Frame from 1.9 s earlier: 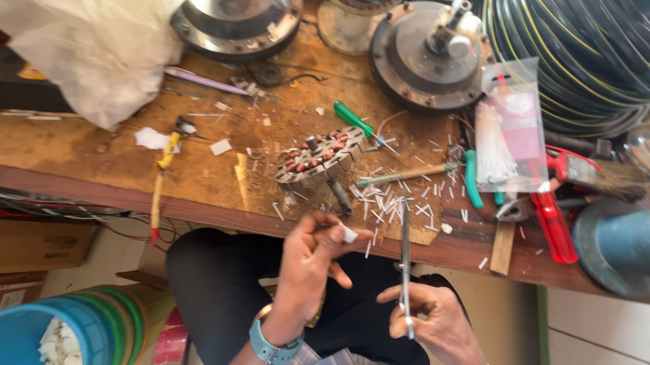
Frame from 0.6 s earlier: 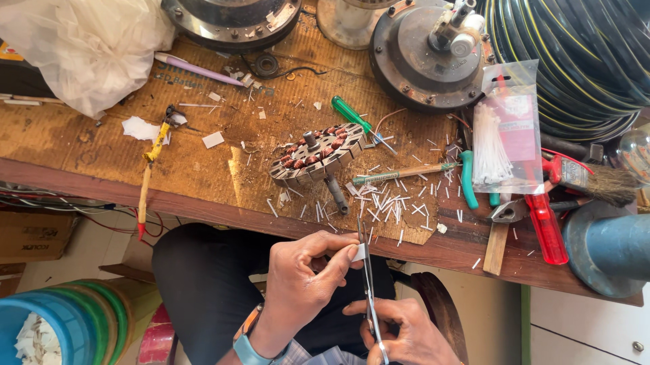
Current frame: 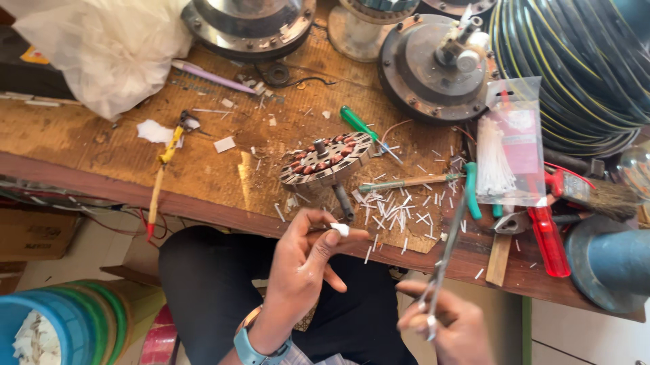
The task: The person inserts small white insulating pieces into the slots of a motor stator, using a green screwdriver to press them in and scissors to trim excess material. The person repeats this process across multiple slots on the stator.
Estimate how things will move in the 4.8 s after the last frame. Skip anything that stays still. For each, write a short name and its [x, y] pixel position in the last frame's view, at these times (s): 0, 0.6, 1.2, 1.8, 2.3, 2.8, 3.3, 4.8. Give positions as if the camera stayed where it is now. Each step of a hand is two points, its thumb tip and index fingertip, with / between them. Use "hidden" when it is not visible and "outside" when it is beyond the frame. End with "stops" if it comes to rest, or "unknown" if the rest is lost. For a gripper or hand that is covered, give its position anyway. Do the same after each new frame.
metal scissors: [440, 272] [421, 180] [424, 187] stops
small white insulating piece: [340, 229] [353, 251] [353, 262] [348, 260] [355, 253] [349, 263] [344, 273] [362, 267]
left hand: [336, 229]/[340, 226] [346, 253]/[346, 249] [349, 264]/[351, 259] [341, 261]/[343, 252] [349, 259]/[347, 250] [344, 266]/[342, 257] [338, 274]/[336, 268] [360, 274]/[356, 256]
right hand: [408, 323]/[404, 288] [442, 226]/[440, 201] [362, 266]/[365, 258] [356, 261]/[355, 252] [354, 261]/[359, 243] [346, 261]/[357, 256] [345, 275]/[349, 263] [374, 260]/[370, 258]

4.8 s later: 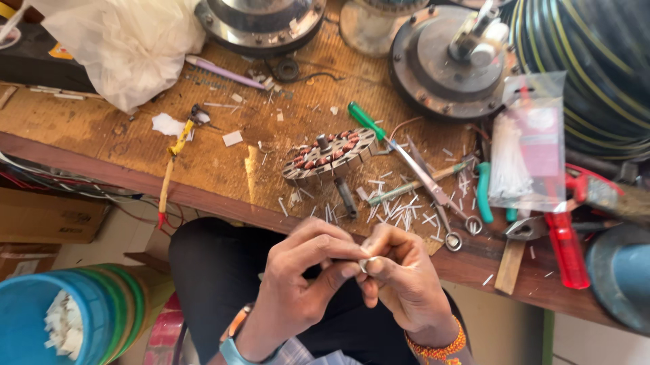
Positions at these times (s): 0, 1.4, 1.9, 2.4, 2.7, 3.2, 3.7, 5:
small white insulating piece: [363, 266] [374, 161] [366, 164] [357, 167] [356, 168] [378, 168] hidden [404, 161]
slotted motor stator with copper coils and shaft: [328, 155] [339, 160] [337, 159] [332, 167] [340, 164] [358, 162] stops
left hand: [358, 273]/[356, 254] [347, 170]/[354, 136] [356, 171]/[359, 131] [343, 176]/[346, 140] [345, 176]/[351, 146] [358, 173]/[349, 169] [357, 180]/[356, 172] [377, 173]/[361, 167]
right hand: [377, 259]/[374, 258] [388, 161]/[383, 153] [380, 162]/[377, 155] [370, 165]/[368, 160] [371, 167]/[370, 162] [391, 176]/[386, 163] [404, 196]/[389, 171] [414, 161]/[415, 159]

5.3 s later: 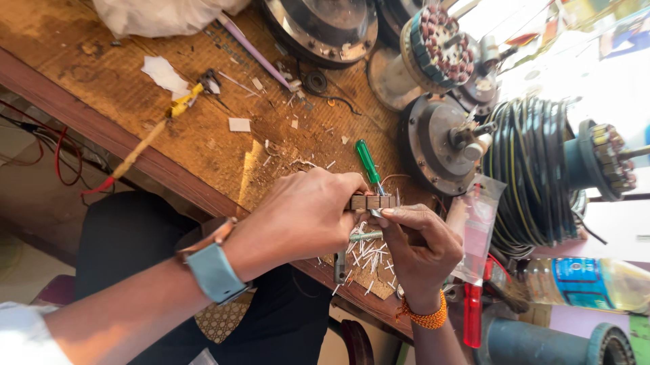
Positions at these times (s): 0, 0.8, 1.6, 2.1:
slotted motor stator with copper coils and shaft: [350, 204] [359, 200] [364, 204] [364, 196]
left hand: [350, 216]/[354, 202] [347, 215]/[347, 209] [362, 228]/[363, 217] [365, 208]/[363, 205]
right hand: [384, 215]/[390, 212] [378, 218]/[386, 211] [392, 244]/[392, 226] [394, 222]/[392, 205]

